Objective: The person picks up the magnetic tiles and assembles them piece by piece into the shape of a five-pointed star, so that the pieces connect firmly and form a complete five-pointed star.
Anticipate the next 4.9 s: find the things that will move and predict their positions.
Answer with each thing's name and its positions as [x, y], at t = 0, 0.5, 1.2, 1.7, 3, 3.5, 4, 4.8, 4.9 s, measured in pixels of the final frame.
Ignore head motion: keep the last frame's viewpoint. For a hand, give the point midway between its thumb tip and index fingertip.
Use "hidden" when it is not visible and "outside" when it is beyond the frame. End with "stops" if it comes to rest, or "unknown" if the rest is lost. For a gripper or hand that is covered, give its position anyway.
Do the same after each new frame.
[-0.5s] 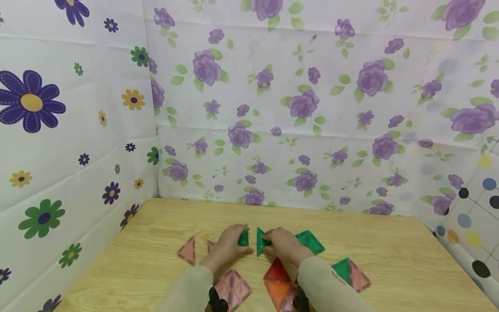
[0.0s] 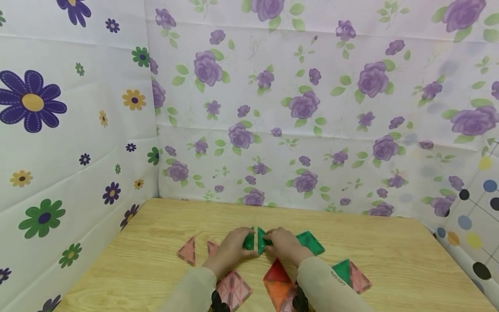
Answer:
pink triangular magnetic tile: [189, 251] [189, 251] [189, 251] [189, 251] [190, 253] [190, 254] [198, 254] [213, 257] [216, 257]
pink triangular magnetic tile: [212, 249] [212, 249] [212, 249] [212, 249] [217, 258] [218, 257] [224, 257] [230, 257] [231, 257]
left hand: [255, 240] [256, 242] [252, 236] [231, 231] [198, 249] [196, 251] [204, 253] [218, 254] [220, 254]
right hand: [261, 241] [260, 241] [257, 239] [246, 238] [217, 258] [219, 257] [224, 259] [232, 261] [233, 261]

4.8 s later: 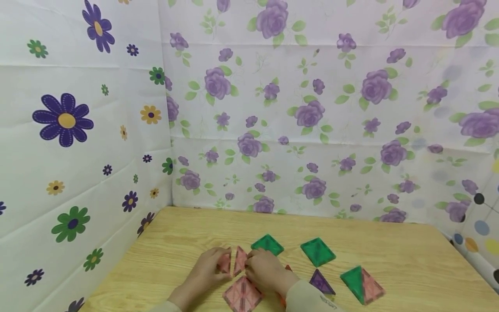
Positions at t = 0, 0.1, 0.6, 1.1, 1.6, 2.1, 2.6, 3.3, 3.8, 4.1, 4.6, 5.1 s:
left hand: [229, 259] [231, 259] [234, 259] [241, 251] [256, 251] [271, 263] [280, 282] [285, 294] [286, 294] [287, 295] [288, 292] [289, 290]
right hand: [242, 266] [243, 266] [244, 266] [252, 258] [267, 252] [287, 260] [308, 275] [323, 290] [320, 293] [320, 295] [318, 295] [317, 292]

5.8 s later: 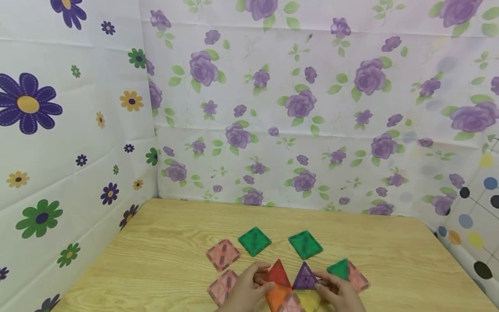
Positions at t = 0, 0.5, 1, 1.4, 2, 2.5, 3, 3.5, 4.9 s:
right hand: [309, 274] [311, 274] [312, 273] [315, 272] [314, 271] [311, 271] [310, 272] [306, 272] [295, 272]

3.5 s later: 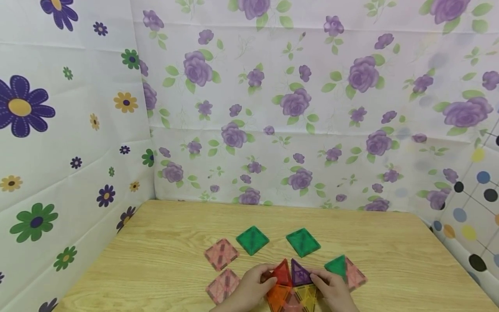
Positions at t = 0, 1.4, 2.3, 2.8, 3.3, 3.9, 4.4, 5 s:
multicolored five-triangle tile assembly: [292, 287] [288, 280] stops
left hand: [276, 269] [276, 268] [275, 267] [272, 260] [255, 240] [250, 235] [248, 238] [246, 240]
right hand: [303, 269] [292, 270] [291, 272] [292, 268] [287, 246] [269, 230] [265, 231] [261, 237]

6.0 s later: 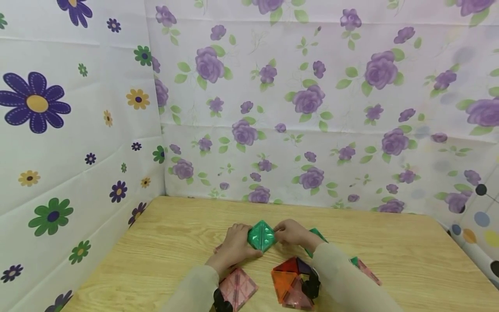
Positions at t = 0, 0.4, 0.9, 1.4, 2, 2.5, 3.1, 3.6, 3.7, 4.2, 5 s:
green triangular magnetic tile: [256, 237] [256, 231] [260, 228] [267, 231] [274, 239] [278, 249] [280, 256] [280, 260] [280, 260] [281, 260] [285, 265]
green triangular magnetic tile: [267, 236] [268, 230] [274, 227] [280, 229] [286, 235] [289, 244] [289, 250] [289, 253] [289, 253] [288, 253] [294, 260]
left hand: [255, 237] [256, 232] [261, 227] [259, 222] [265, 232] [269, 242] [269, 248] [269, 250] [270, 250] [268, 245] [283, 231]
right hand: [271, 231] [272, 224] [277, 220] [282, 220] [287, 225] [287, 235] [287, 241] [285, 245] [285, 245] [285, 244] [296, 233]

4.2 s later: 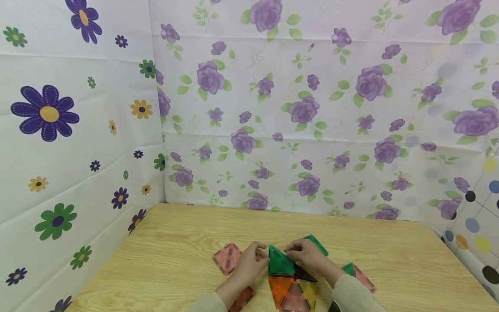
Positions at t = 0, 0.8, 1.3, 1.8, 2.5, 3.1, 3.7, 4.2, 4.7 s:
green two-triangle tile square: [315, 245] [315, 245] [315, 245] [318, 246] [322, 242] [325, 240] [327, 240] [328, 247] [325, 250]
left hand: [265, 250] [280, 236] [299, 238] [304, 245] [309, 247] [310, 244] [307, 233] [303, 237] [301, 240]
right hand: [282, 249] [293, 237] [307, 233] [316, 239] [317, 244] [320, 240] [323, 239] [324, 243] [322, 245]

